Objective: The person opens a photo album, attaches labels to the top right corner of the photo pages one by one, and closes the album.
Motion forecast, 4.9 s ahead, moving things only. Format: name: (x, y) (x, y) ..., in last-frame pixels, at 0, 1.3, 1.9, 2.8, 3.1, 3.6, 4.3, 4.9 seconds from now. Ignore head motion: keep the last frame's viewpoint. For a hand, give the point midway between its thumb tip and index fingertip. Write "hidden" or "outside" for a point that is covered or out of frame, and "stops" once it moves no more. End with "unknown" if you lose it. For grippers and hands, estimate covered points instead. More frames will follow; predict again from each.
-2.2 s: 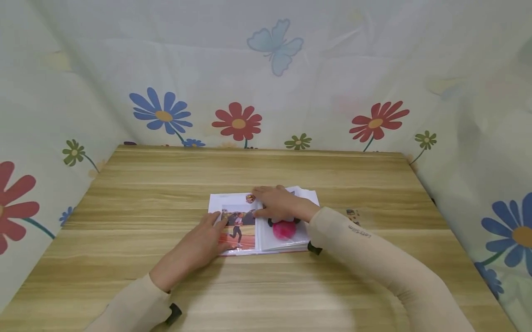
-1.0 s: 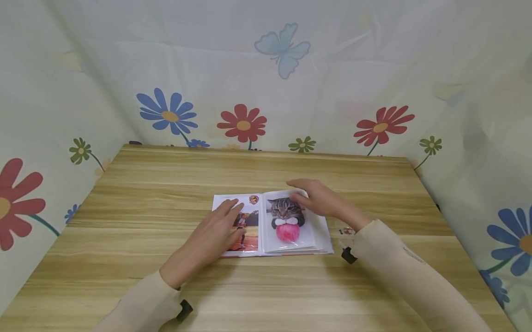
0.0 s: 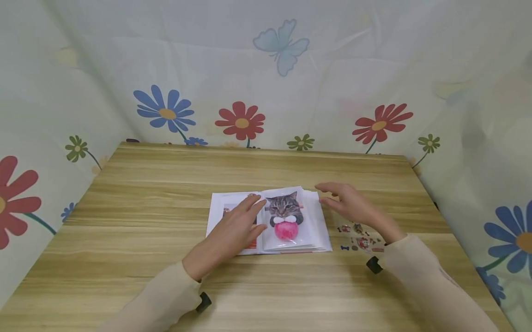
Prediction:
small red cartoon sticker: (345, 228) (345, 228) (345, 228) hidden hidden (345, 228) (350, 229) (356, 231)
left hand: (261, 212) (320, 218) (333, 223) (332, 231) stops
right hand: (311, 193) (345, 217) (339, 224) (336, 226) (336, 226) (337, 223) (343, 228) (349, 229)

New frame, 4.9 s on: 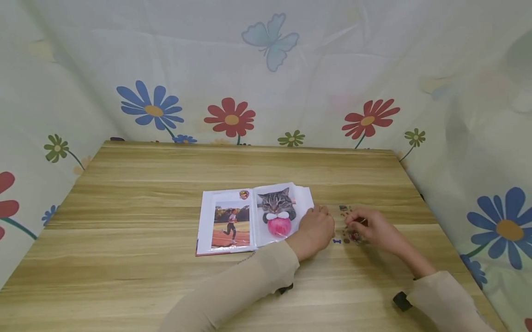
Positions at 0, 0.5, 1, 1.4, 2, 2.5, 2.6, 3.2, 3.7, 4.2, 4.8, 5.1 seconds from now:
small red cartoon sticker: (347, 225) (347, 225) (348, 225) (347, 220) (341, 212) (328, 200) (324, 198) (308, 191) (296, 186) (288, 187) stops
left hand: (324, 227) (324, 226) (324, 224) (324, 224) (293, 210) (276, 211) (276, 213) (280, 219) (280, 220) unknown
right hand: (341, 223) (341, 223) (341, 223) (341, 219) (334, 206) (321, 196) (317, 195) (301, 187) (289, 183) (281, 184) stops

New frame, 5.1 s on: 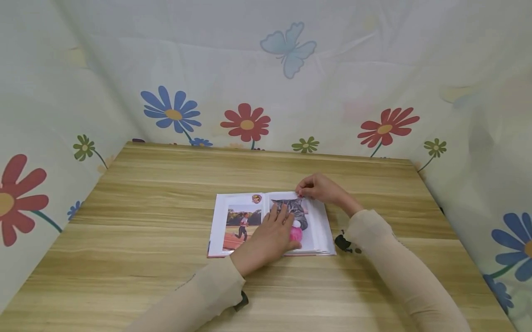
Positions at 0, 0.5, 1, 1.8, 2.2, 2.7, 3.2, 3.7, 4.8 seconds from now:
right hand: (292, 192) (292, 193) (291, 192) (294, 195) (292, 203) (292, 197) (293, 202) (291, 206) (291, 207)

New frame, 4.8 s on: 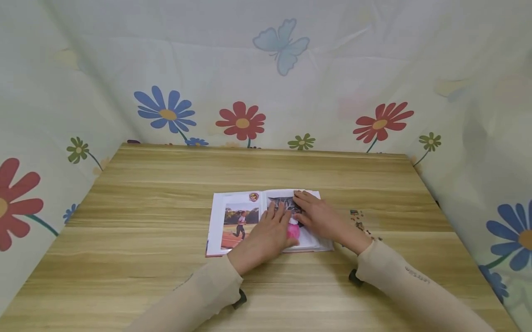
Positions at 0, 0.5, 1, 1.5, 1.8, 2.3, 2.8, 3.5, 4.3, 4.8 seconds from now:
right hand: (288, 204) (288, 204) (289, 197) (292, 197) (290, 204) (290, 196) (292, 197) (292, 194) stops

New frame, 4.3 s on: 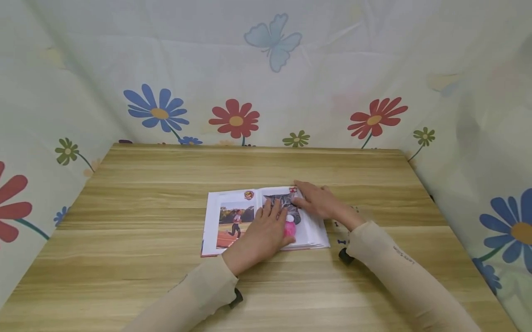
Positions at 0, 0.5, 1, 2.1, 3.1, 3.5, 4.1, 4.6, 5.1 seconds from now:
small red cartoon sticker: (293, 190) (293, 190) (293, 190) (286, 178) hidden hidden hidden hidden hidden
left hand: (285, 222) (292, 231) (292, 229) (288, 210) (246, 200) (231, 206) (221, 221) (220, 231) (221, 236)

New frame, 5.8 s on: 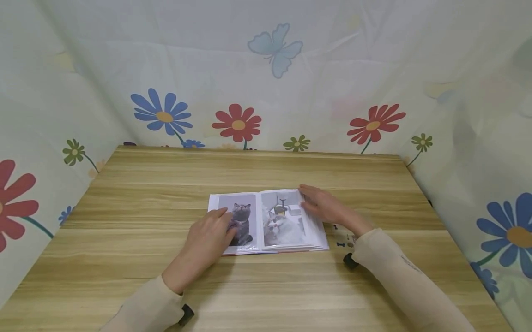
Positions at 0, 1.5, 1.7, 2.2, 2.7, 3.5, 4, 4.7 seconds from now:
left hand: (230, 221) (310, 212) (318, 215) (329, 226) (332, 227) stops
right hand: (294, 194) (347, 208) (348, 213) (345, 220) stops

